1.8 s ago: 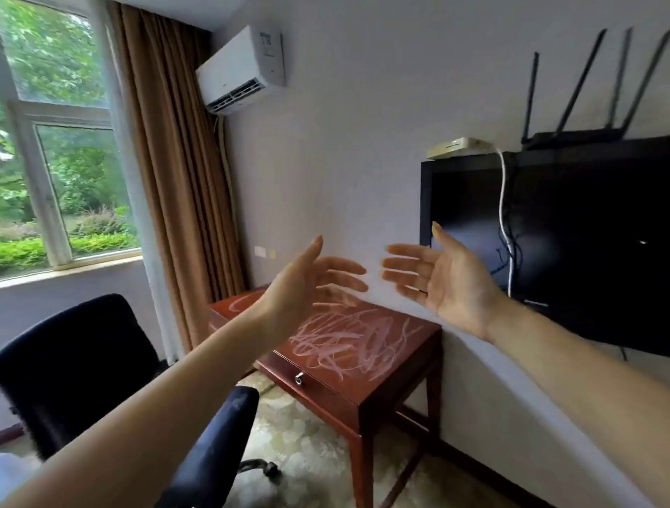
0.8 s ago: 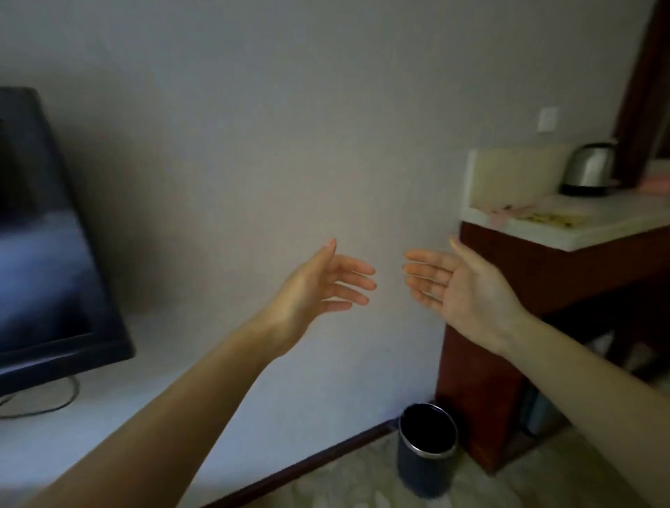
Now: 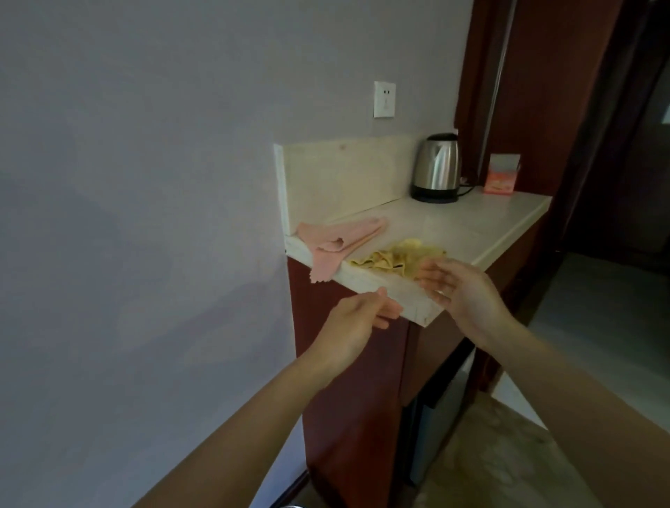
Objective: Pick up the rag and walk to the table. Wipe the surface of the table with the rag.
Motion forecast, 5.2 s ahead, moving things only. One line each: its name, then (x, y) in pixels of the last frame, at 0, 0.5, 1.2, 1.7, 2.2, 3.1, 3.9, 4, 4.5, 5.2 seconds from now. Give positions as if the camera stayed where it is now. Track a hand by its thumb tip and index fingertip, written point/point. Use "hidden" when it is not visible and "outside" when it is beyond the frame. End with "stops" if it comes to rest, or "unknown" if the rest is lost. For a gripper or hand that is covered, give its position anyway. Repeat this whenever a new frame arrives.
yellow rag: (401, 259) (402, 265) (358, 353) hidden hidden hidden hidden hidden hidden hidden
left hand: (385, 287)/(405, 309) (397, 249)/(373, 241) (348, 340)/(342, 335) unknown
right hand: (434, 261)/(418, 266) (401, 255)/(394, 236) (361, 366)/(353, 343) unknown

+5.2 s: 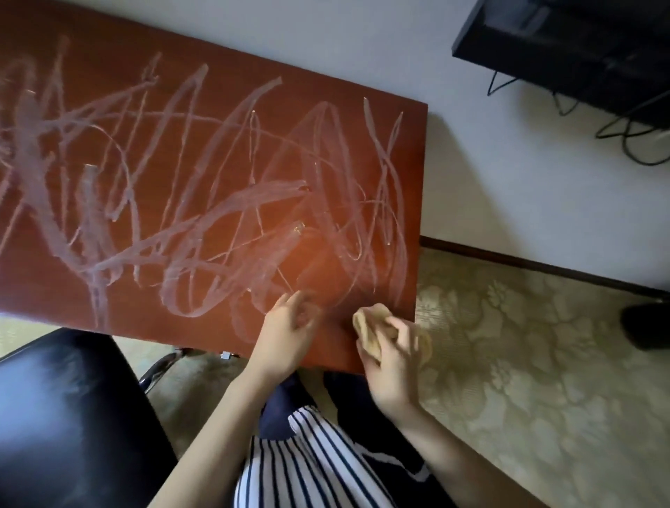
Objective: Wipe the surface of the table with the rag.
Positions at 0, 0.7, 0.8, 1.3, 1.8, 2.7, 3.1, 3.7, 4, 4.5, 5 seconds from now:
yellow rag: (381, 331) (399, 304) (398, 279) (349, 285) (401, 306) (347, 327) (405, 292) (316, 261) (319, 339) (410, 302) (410, 203)
left hand: (316, 310)/(321, 298) (330, 341)/(276, 301) (335, 343)/(275, 310) (341, 363)/(267, 345) (308, 365)/(273, 338) (288, 388)/(271, 334) (285, 388)/(269, 334) (298, 441)/(287, 390) (306, 433)/(283, 392) (353, 344)/(329, 306) (349, 300)/(308, 276)
right hand: (358, 345)/(366, 322) (407, 329)/(382, 310) (407, 308)/(385, 283) (329, 322)/(317, 281) (426, 319)/(390, 325) (356, 358)/(323, 349) (432, 306)/(391, 313) (302, 294)/(283, 264) (330, 379)/(290, 364) (429, 324)/(392, 317) (403, 223)/(396, 198)

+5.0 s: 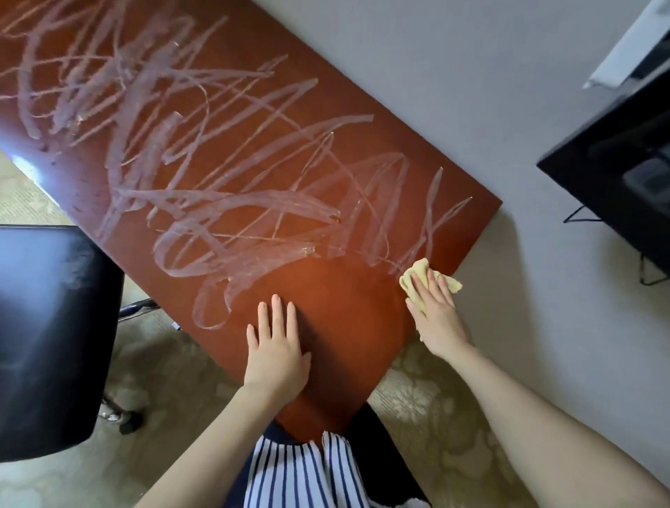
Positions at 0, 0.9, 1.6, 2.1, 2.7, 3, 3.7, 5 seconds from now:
yellow rag: (425, 283) (386, 285) (422, 220) (369, 263) (453, 233) (470, 199) (428, 210) (408, 217)
left hand: (309, 341)/(285, 296) (347, 304)/(302, 286) (365, 326)/(302, 284) stops
right hand: (408, 298)/(415, 270) (394, 320)/(363, 303) (398, 218)/(390, 198) (357, 292)/(337, 276) (443, 252)/(429, 241) (453, 192)/(456, 177) (405, 224)/(396, 210) (385, 234)/(380, 206)

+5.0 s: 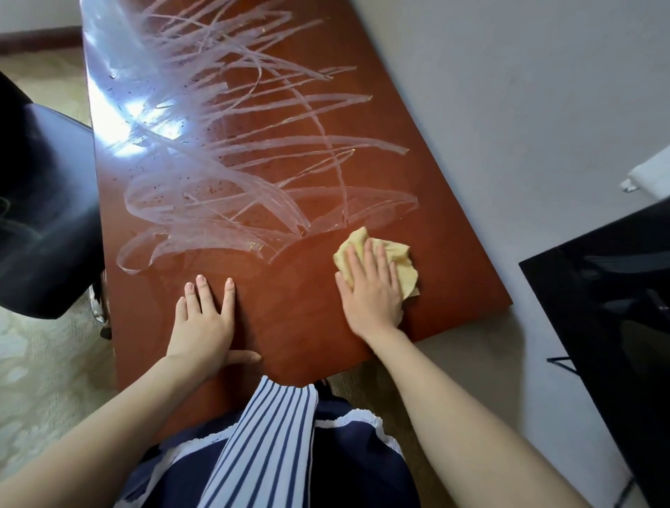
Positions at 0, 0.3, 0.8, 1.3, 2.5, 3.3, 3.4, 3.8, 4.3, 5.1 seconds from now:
yellow rag: (376, 265) (358, 310) (486, 304) (439, 265) (429, 253) (328, 306) (337, 320) (401, 289) (390, 247) (284, 319)
left hand: (263, 351)/(221, 273) (263, 352)/(222, 275) (265, 353)/(224, 276) (266, 352)/(224, 274) (265, 352)/(224, 275) (264, 352)/(222, 275) (265, 353)/(223, 275) (254, 341)/(226, 274) (189, 318)/(123, 290) (204, 341)/(129, 290)
right hand: (338, 270)/(354, 240) (333, 331)/(327, 306) (462, 303)/(467, 280) (407, 251)/(415, 232) (410, 235)/(412, 216) (301, 337)/(283, 315) (315, 348)/(294, 331) (385, 309)/(371, 280) (361, 240)/(366, 217) (268, 357)/(244, 342)

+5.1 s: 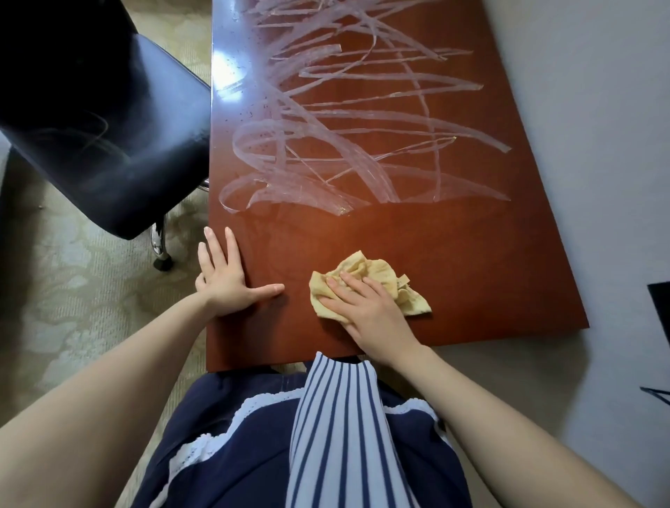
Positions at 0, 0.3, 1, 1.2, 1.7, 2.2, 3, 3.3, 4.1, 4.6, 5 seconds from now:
yellow rag: (362, 287) (412, 283) (373, 228) (332, 256) (297, 335) (215, 298) (270, 270) (266, 268) (230, 204) (226, 284) (263, 329)
left hand: (287, 289)/(227, 227) (291, 297)/(229, 227) (296, 292)/(228, 224) (291, 279)/(229, 224) (230, 277)/(218, 242) (176, 305)/(191, 288) (257, 314)/(264, 300) (250, 326)/(212, 257) (241, 351)/(205, 264) (182, 329)/(156, 292) (221, 301)/(195, 260)
right hand: (341, 318)/(321, 300) (395, 305)/(375, 282) (335, 233)/(338, 204) (289, 267)/(287, 236) (266, 341)/(255, 323) (250, 267)/(211, 265) (253, 286)/(248, 243) (263, 291)/(254, 251) (224, 218)/(210, 201) (220, 306)/(200, 293) (255, 357)/(241, 343)

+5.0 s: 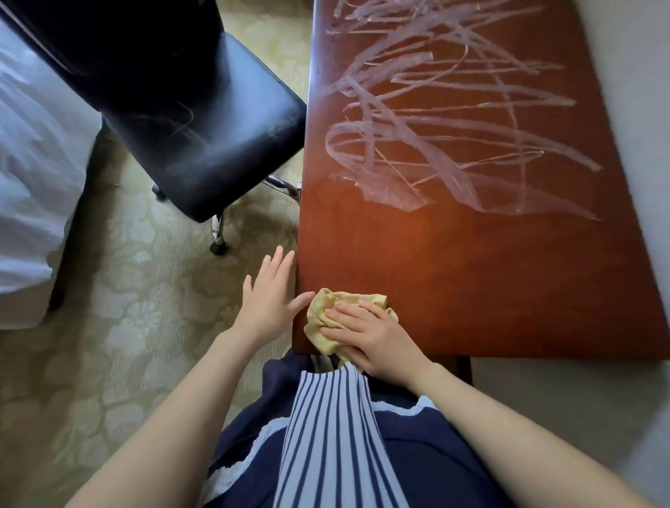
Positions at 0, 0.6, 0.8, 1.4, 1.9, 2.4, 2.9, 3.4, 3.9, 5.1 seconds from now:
yellow rag: (347, 319) (417, 319) (402, 286) (341, 190) (375, 247) (416, 262) (395, 181) (364, 212) (436, 258) (332, 174)
left hand: (312, 288)/(289, 246) (361, 299)/(332, 228) (350, 308)/(335, 228) (337, 306)/(332, 228) (334, 254)/(315, 198) (345, 261)/(316, 190) (348, 262)/(318, 186) (345, 260)/(317, 187) (345, 262)/(318, 189) (306, 242)/(279, 199)
right hand: (339, 344)/(324, 329) (408, 328)/(395, 307) (397, 298)/(382, 281) (336, 194)/(317, 171) (375, 264)/(353, 248) (416, 275)/(395, 258) (389, 186)/(371, 171) (356, 227)/(339, 213) (433, 272)/(416, 250) (324, 186)/(305, 169)

